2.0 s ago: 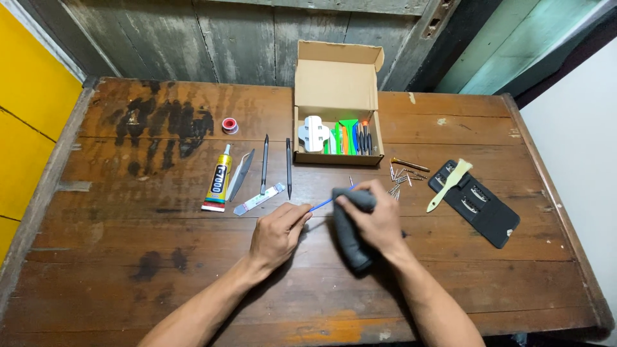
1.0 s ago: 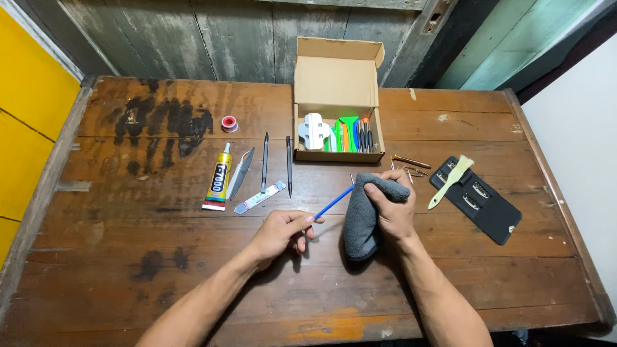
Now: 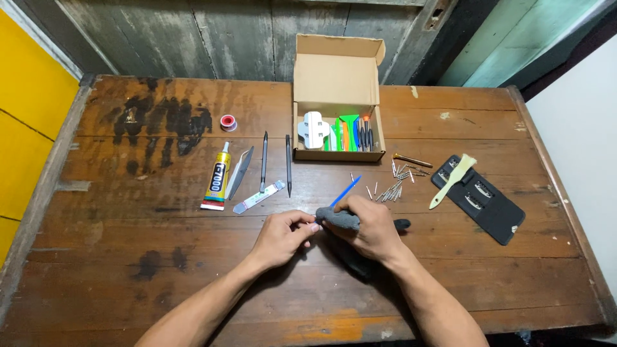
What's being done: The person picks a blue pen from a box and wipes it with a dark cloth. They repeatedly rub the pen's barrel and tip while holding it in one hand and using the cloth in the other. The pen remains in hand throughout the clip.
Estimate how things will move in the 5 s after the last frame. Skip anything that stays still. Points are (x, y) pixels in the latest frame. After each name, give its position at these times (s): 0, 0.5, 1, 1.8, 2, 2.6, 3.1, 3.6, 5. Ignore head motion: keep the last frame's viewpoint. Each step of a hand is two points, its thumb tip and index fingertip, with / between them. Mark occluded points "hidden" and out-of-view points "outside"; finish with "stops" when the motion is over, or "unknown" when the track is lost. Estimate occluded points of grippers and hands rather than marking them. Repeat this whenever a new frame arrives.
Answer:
blue pen-like tool: (338, 199) (338, 201) (340, 201) (336, 200) (322, 218) (310, 216) (305, 206) (327, 196) (327, 205)
dark gray cloth: (349, 243) (349, 240) (351, 241) (368, 223) (347, 242) (345, 246) (356, 237) (357, 235) (358, 231)
left hand: (315, 229)/(318, 222) (316, 228)/(320, 224) (316, 224)/(316, 219) (305, 213)/(311, 213) (311, 223)/(316, 219) (305, 209)/(305, 203) (306, 201)/(309, 195) (312, 218)/(313, 222) (308, 217)/(315, 217)
right hand: (329, 226)/(337, 214) (331, 223)/(339, 209) (330, 221)/(342, 205) (359, 191)/(374, 182) (329, 216)/(345, 204) (327, 226)/(336, 208) (340, 208)/(353, 195) (342, 210)/(354, 195) (339, 203)/(353, 191)

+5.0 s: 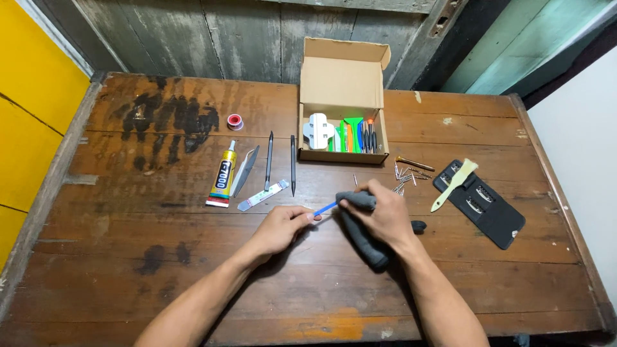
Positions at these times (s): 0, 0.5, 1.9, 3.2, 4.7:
blue pen-like tool: (331, 206) (320, 213) (336, 202) (333, 201) (339, 201)
dark gray cloth: (361, 232) (350, 238) (368, 225) (375, 230) (352, 236)
right hand: (343, 205)/(356, 193) (330, 215)/(342, 204) (358, 193)/(374, 185) (360, 196)/(365, 183) (332, 214)/(337, 207)

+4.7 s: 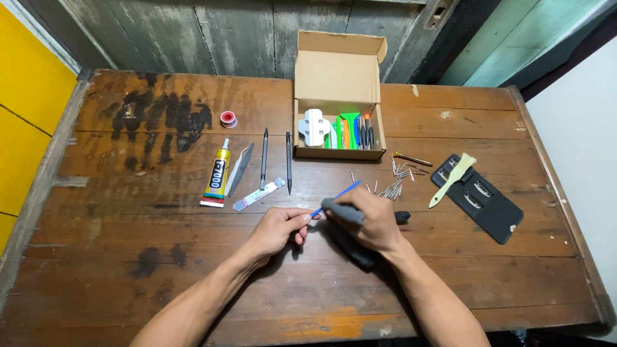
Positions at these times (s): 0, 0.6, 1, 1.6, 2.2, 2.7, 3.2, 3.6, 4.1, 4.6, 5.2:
blue pen-like tool: (335, 199) (336, 198) (330, 203) (336, 199) (338, 198) (338, 197) (335, 202) (332, 202) (337, 198) (334, 205) (322, 209)
dark gray cloth: (349, 234) (347, 231) (355, 227) (347, 232) (348, 231) (349, 228) (371, 217) (364, 223) (347, 235) (345, 241) (352, 234)
right hand: (328, 212)/(334, 205) (330, 214)/(333, 206) (339, 206)/(344, 197) (334, 216)/(333, 205) (332, 217)/(336, 206) (334, 214)/(337, 203) (361, 189)/(367, 181) (351, 198)/(358, 187) (329, 219)/(332, 205) (326, 224)/(330, 209) (335, 207)/(345, 197)

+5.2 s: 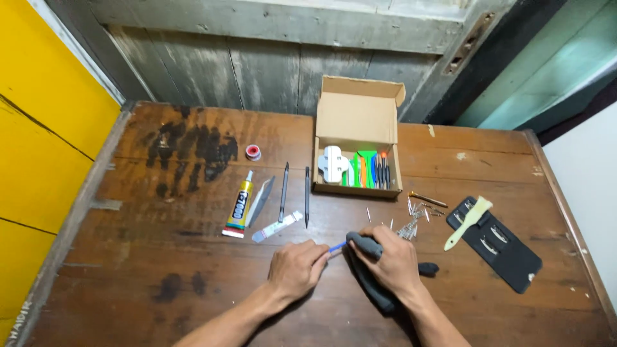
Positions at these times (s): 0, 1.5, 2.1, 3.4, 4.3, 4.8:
blue pen-like tool: (338, 247) (339, 242) (342, 239) (356, 232) (364, 241) (361, 237)
dark gray cloth: (367, 274) (365, 272) (363, 269) (384, 262) (369, 277) (371, 273)
left hand: (328, 256)/(326, 255) (327, 251)/(329, 248) (340, 244)/(344, 241) (335, 241)/(340, 240) (344, 250)/(345, 249) (341, 251)/(343, 251)
right hand: (351, 246)/(361, 236) (353, 244)/(359, 234) (355, 241)/(362, 233) (377, 230)/(385, 223) (354, 251)/(361, 240) (358, 249)/(365, 236)

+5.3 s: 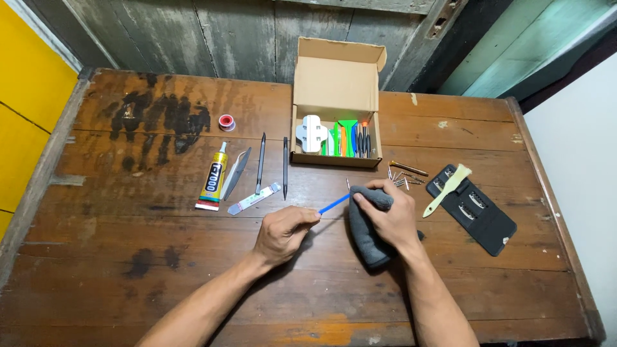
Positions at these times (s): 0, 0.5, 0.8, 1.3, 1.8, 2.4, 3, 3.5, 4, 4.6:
dark gray cloth: (365, 229) (368, 228) (367, 230) (350, 238) (356, 234) (363, 231) (371, 232) (377, 233) stops
left hand: (315, 221)/(319, 221) (315, 217)/(319, 210) (312, 213)/(314, 224) (312, 216)/(310, 232) (313, 219)/(311, 233) (318, 226)/(308, 234) (317, 223)/(308, 224) stops
right hand: (356, 196)/(365, 185) (361, 194)/(367, 181) (359, 194)/(365, 184) (336, 209)/(342, 200) (343, 211)/(347, 198) (351, 204)/(357, 194) (359, 200)/(365, 190) (364, 201)/(370, 191) (359, 205)/(367, 195) (363, 201)/(370, 193)

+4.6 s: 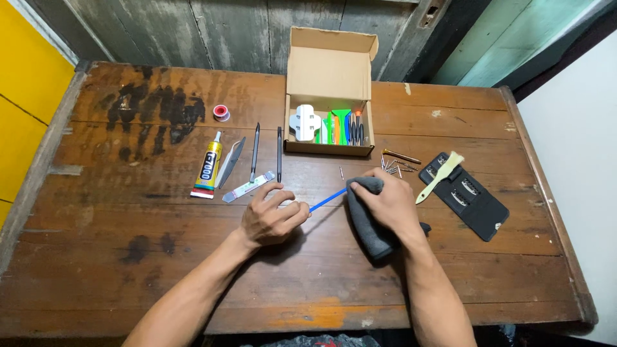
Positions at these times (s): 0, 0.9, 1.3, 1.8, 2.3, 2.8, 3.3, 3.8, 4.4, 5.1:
blue pen-like tool: (330, 199) (313, 204) (319, 186) (305, 188) (289, 175) (298, 181) (320, 193) (325, 195) (322, 203) (326, 210)
dark gray cloth: (367, 221) (341, 231) (373, 209) (352, 235) (358, 225) (361, 217) (338, 230) (339, 229) (354, 218) (363, 237)
left hand: (304, 206)/(302, 208) (307, 209)/(312, 208) (294, 197)/(298, 196) (290, 184)/(296, 180) (282, 184)/(295, 186) (291, 195)/(294, 191) (308, 208)/(310, 212) (311, 212)/(314, 215) (315, 214)/(316, 213) (320, 218)/(322, 216)
right hand: (354, 188)/(361, 180) (325, 202)/(330, 192) (367, 174)/(374, 165) (330, 204)/(331, 195) (339, 195)/(342, 177) (350, 187)/(354, 174) (320, 207)/(322, 197) (322, 211)/(323, 201) (341, 190)/(345, 181) (340, 209)/(339, 195)

